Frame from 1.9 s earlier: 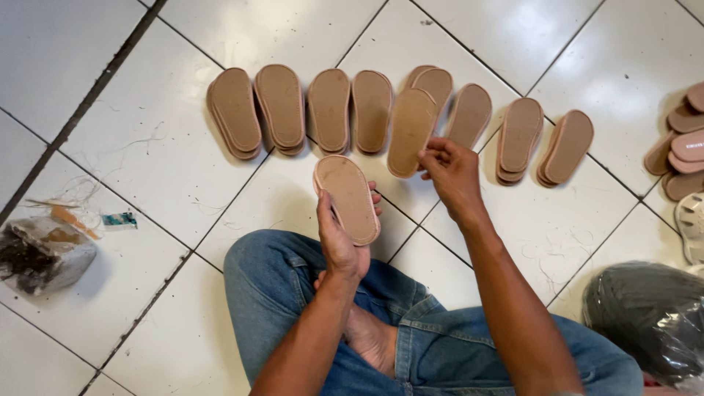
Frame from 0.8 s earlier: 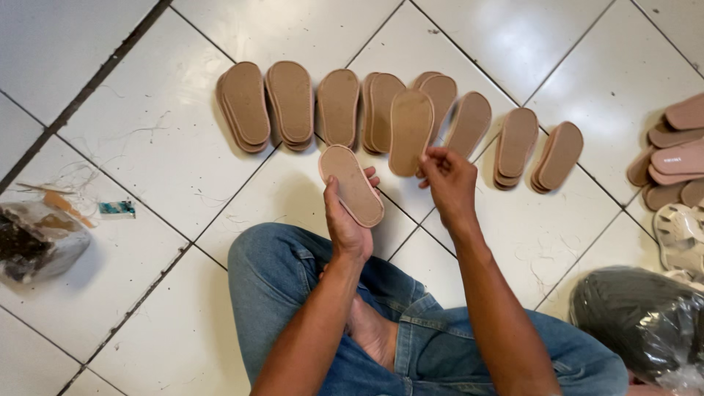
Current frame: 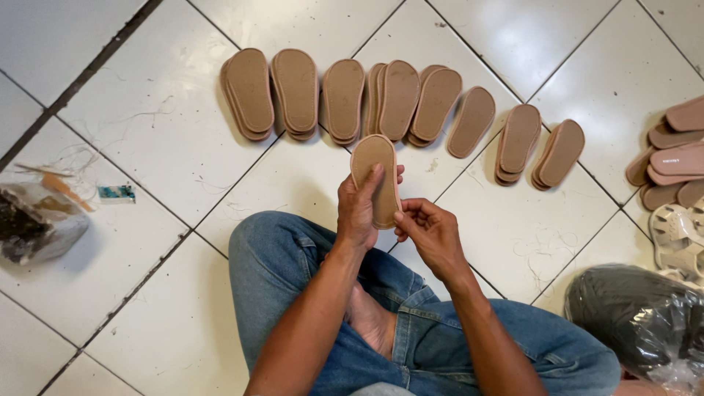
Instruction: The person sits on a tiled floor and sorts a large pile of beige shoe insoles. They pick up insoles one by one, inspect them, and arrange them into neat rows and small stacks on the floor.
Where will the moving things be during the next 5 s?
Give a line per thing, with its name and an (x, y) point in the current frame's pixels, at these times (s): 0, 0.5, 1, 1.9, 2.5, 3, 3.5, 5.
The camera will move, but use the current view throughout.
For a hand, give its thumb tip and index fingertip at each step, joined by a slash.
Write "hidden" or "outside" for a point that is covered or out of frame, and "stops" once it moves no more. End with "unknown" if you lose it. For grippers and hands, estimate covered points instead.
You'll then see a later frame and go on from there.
tan insole: (376, 181) (383, 150) (350, 89) stops
bunch of tan and pink insoles: (671, 156) (671, 156) (671, 156) (671, 156) (655, 160) (610, 181) (612, 170) (421, 219)
left hand: (378, 168)/(391, 161) (298, 223)/(282, 202) (300, 222)/(286, 208) unknown
right hand: (397, 215)/(394, 208) (396, 190)/(395, 182) (374, 155)/(381, 156) (628, 188)/(638, 199) (658, 129)/(703, 136) (585, 186)/(654, 173) (561, 192)/(638, 192) (596, 172)/(622, 188)

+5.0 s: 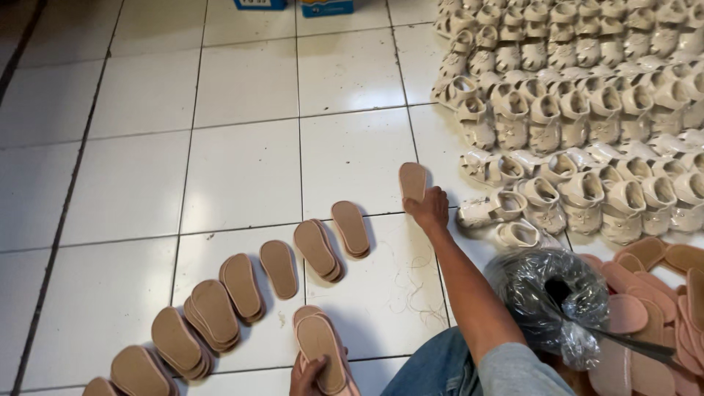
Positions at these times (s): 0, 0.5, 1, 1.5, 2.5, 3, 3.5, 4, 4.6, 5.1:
bunch of tan and pink insoles: (321, 352) (324, 337) (316, 336) (300, 377) (310, 373) (302, 365) (291, 360) (294, 359) (283, 369) outside
tan insole: (414, 185) (337, 338) (322, 373) outside outside (302, 395) (297, 388) (303, 389) (302, 392) (314, 289)
left hand: (324, 350)/(324, 325) (309, 338)/(320, 318) (328, 357)/(311, 308) outside/(315, 359) outside/(320, 354) (309, 390)/(311, 349) (290, 378)/(299, 345) (299, 379)/(297, 343) (291, 387)/(292, 354) outside/(251, 388)
right hand: (403, 195)/(430, 186) (355, 335)/(358, 310) (320, 368)/(312, 323) (337, 388)/(334, 351) (335, 386)/(328, 371) (382, 325)/(373, 311) (359, 320)/(356, 311) (345, 345)/(350, 342) (335, 377)/(338, 367) (336, 295)/(336, 276)

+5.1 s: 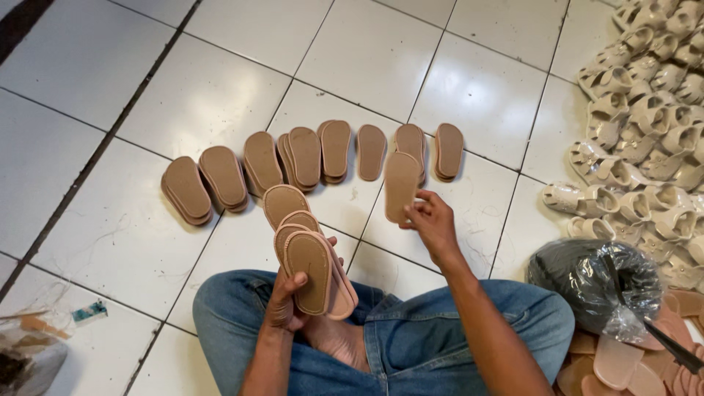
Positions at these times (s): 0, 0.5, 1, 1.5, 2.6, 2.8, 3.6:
bunch of tan and pink insoles: (305, 253) (312, 250) (311, 244) (304, 236) (301, 247) (306, 240) (304, 235)
tan insole: (400, 187) (369, 152) stops
tan insole: (308, 273) (315, 266) (318, 261) (318, 259) (450, 152) stops
pink and tan insole: hidden hidden hidden hidden (315, 280) (324, 271) (387, 254)
left hand: (303, 275)/(316, 234) (307, 264)/(325, 232) (307, 258)/(319, 231) (305, 262)/(325, 228) (295, 261)/(314, 241) (302, 254)/(316, 236) (308, 246)/(320, 229)
right hand: (406, 205)/(411, 191) (372, 167)/(388, 152) (365, 189)/(379, 173) (330, 266)/(337, 267) (459, 162)/(467, 161) (426, 204)/(428, 200) (388, 282)/(385, 275)

